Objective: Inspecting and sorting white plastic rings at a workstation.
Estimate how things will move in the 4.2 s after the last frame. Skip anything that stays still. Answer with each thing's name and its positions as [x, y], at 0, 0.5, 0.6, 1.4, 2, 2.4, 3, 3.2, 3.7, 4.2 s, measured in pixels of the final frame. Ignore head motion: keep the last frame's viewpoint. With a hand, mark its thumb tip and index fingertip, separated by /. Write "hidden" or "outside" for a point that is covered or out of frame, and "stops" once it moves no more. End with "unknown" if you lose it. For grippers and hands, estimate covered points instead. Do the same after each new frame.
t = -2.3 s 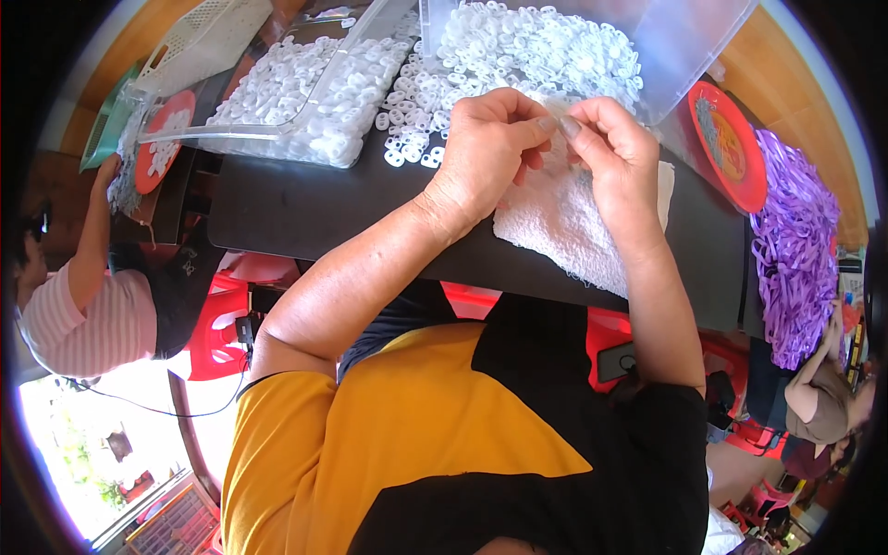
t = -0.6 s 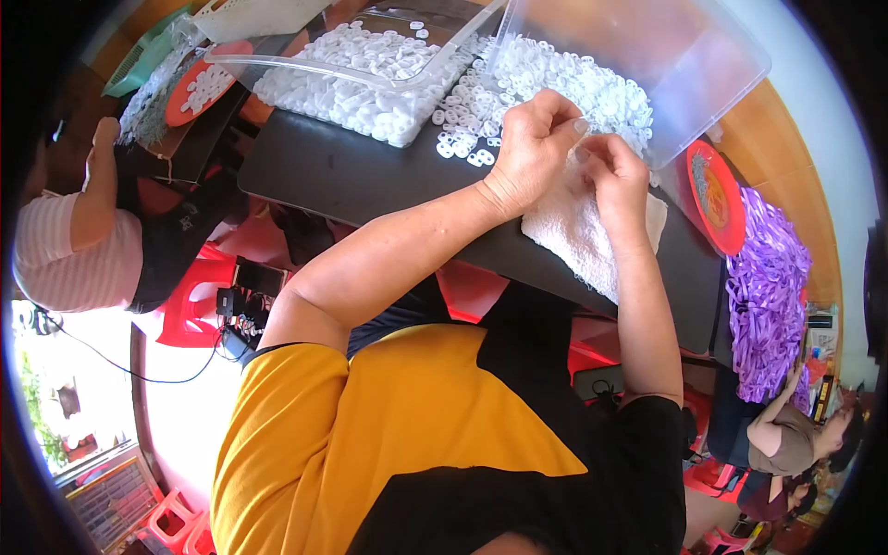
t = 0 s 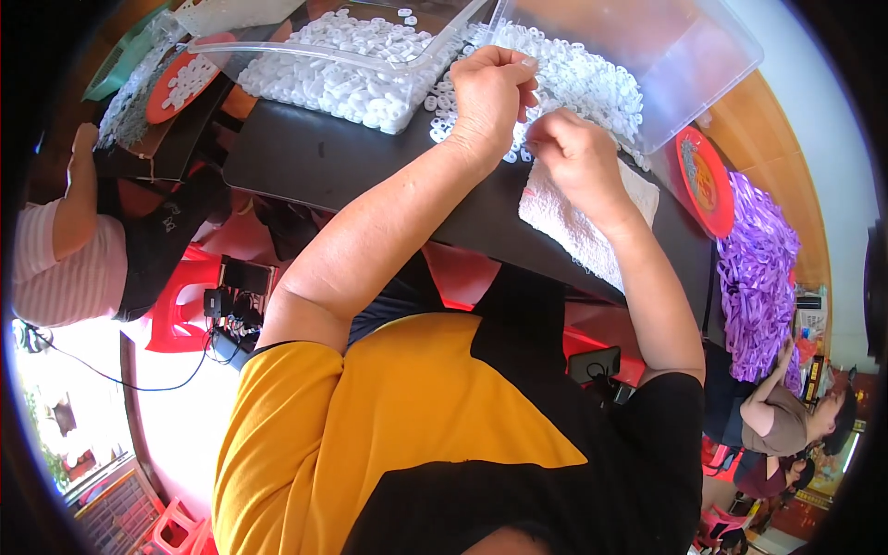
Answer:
white plastic ring: hidden hidden hidden [612, 136] [597, 136] stops
left hand: [532, 64]/[531, 69] [534, 67]/[532, 71] [536, 69]/[533, 72] [580, 140]/[577, 146] [577, 137]/[573, 142] [576, 136]/[571, 142] [578, 137]/[573, 143] [581, 137]/[574, 143] [576, 139]/[571, 144] [588, 142]/[579, 146]
right hand: [536, 143]/[537, 139] [520, 156]/[514, 145] [519, 156]/[513, 146] [616, 136]/[612, 129] [602, 137]/[598, 132] [600, 137]/[595, 133] [593, 141]/[591, 134] [600, 138]/[596, 132] [592, 140]/[590, 137] [597, 138]/[588, 134]

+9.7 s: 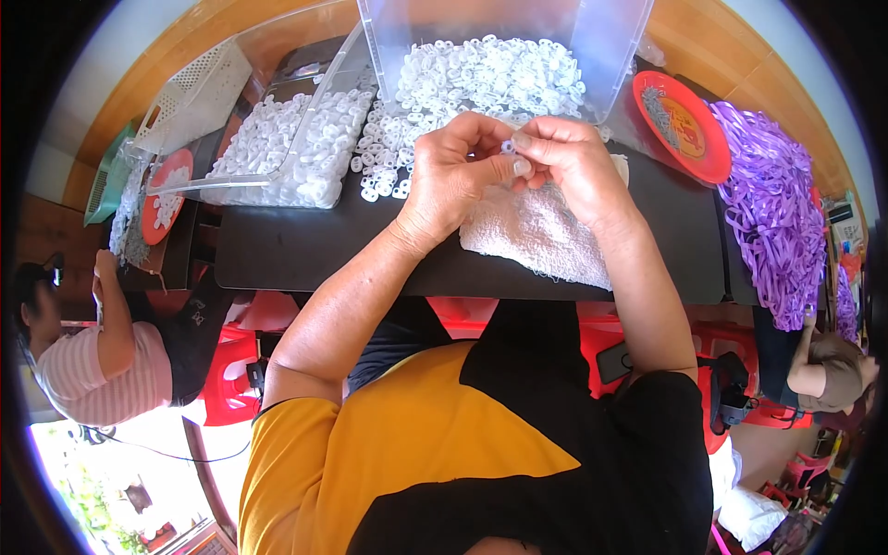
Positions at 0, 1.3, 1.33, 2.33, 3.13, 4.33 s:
white plastic ring: [508, 146] [511, 148] [510, 148] [509, 154] [511, 156] [360, 67]
left hand: [523, 163]/[514, 139] [523, 169]/[508, 141] [523, 169]/[507, 141] [527, 175]/[505, 152] [528, 177]/[505, 155] [367, 75]/[347, 53]
right hand: [520, 132]/[514, 152] [520, 133]/[518, 155] [519, 132]/[517, 155] [514, 141]/[518, 166] [518, 143]/[520, 167] [554, 102]/[553, 121]

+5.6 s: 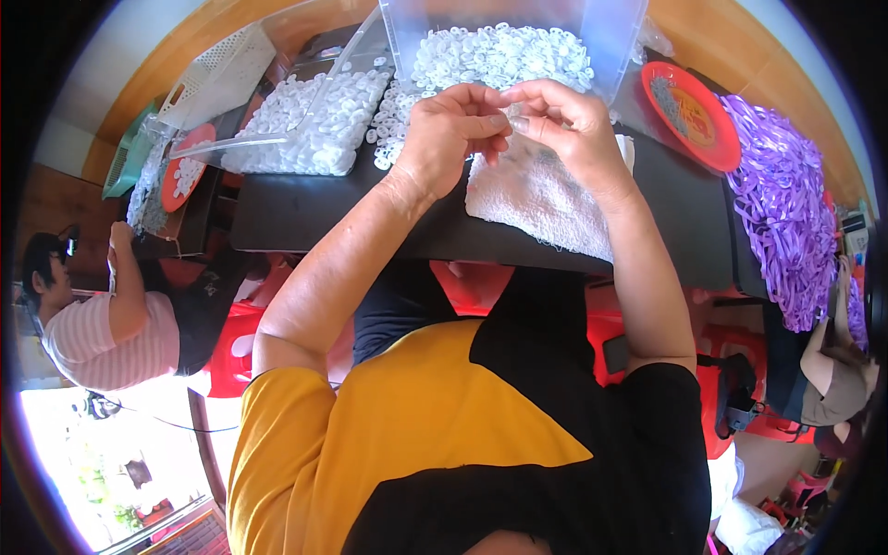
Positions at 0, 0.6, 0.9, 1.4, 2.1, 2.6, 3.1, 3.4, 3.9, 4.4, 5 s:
left hand: [501, 114]/[503, 103] [479, 140]/[479, 126] [467, 154]/[458, 146] [474, 153]/[469, 145] [470, 157]/[462, 150] [508, 103]/[499, 101] [518, 95]/[513, 95] [514, 91]/[515, 97] [523, 108]/[512, 95] [508, 92]/[513, 101] [512, 102]/[511, 107]
right hand: [522, 124]/[511, 104] [521, 118]/[523, 117] [518, 123]/[522, 123] [518, 123]/[524, 123] [521, 122]/[525, 120] [529, 90]/[531, 84] [528, 81]/[530, 78] [533, 86]/[535, 83] [533, 89]/[535, 83] [532, 92]/[532, 89] [530, 99]/[530, 94]

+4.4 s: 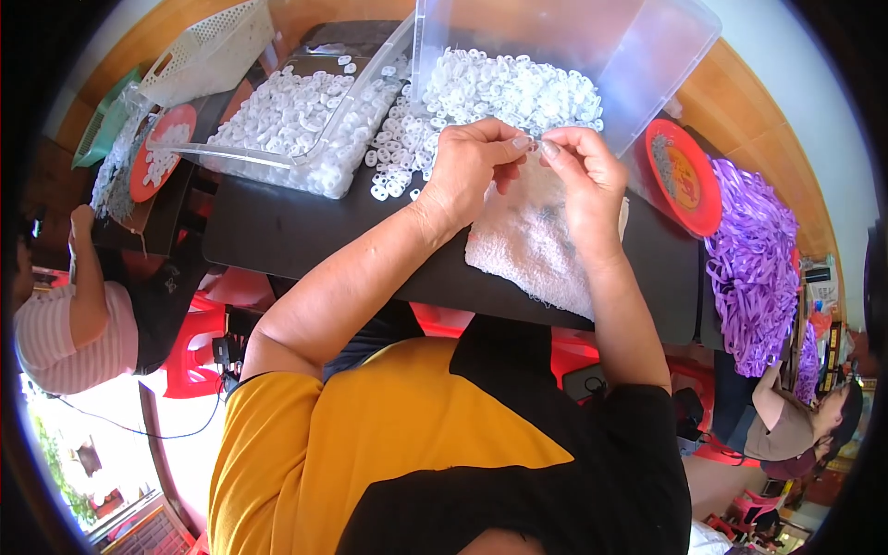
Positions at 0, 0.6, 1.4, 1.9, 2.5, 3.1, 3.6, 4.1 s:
white plastic ring: [534, 143] [532, 150] [532, 149] [523, 153] [552, 85] hidden hidden hidden
left hand: [523, 140]/[525, 149] [525, 150]/[522, 155] [523, 152]/[519, 153] [517, 151]/[515, 153] [535, 183]/[535, 177] [537, 180]/[535, 176] [535, 181]/[533, 176] [530, 156]/[526, 161]
right hand: [547, 146]/[547, 142] [543, 151]/[544, 146] [547, 155]/[547, 148] [533, 155]/[532, 151] [544, 93]/[547, 84] [553, 91]/[554, 86] [545, 104]/[540, 101] [564, 125]/[562, 119]

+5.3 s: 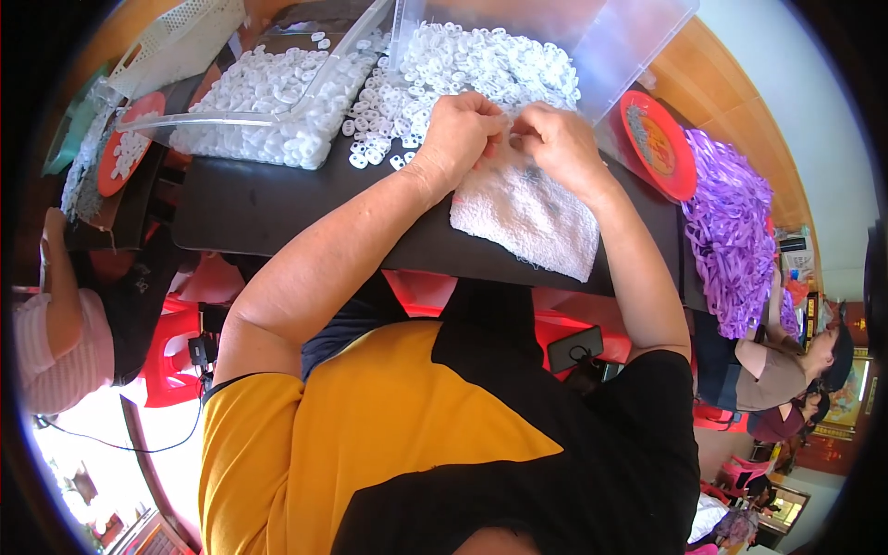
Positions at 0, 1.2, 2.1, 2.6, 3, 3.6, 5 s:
white plastic ring: [511, 125] [520, 120] [523, 118] [528, 113] [520, 120] [524, 130] [549, 110]
left hand: [505, 121]/[501, 125] [513, 123]/[509, 129] [516, 124]/[509, 129] [513, 109]/[513, 124] [509, 112]/[511, 143] [516, 120]/[498, 140] [514, 114]/[514, 121]
right hand: [520, 138]/[522, 129] [530, 118]/[522, 115] [531, 119]/[526, 126] [539, 113]/[534, 119] [532, 124]/[534, 120] [542, 134]/[543, 121] [548, 115]/[550, 103]

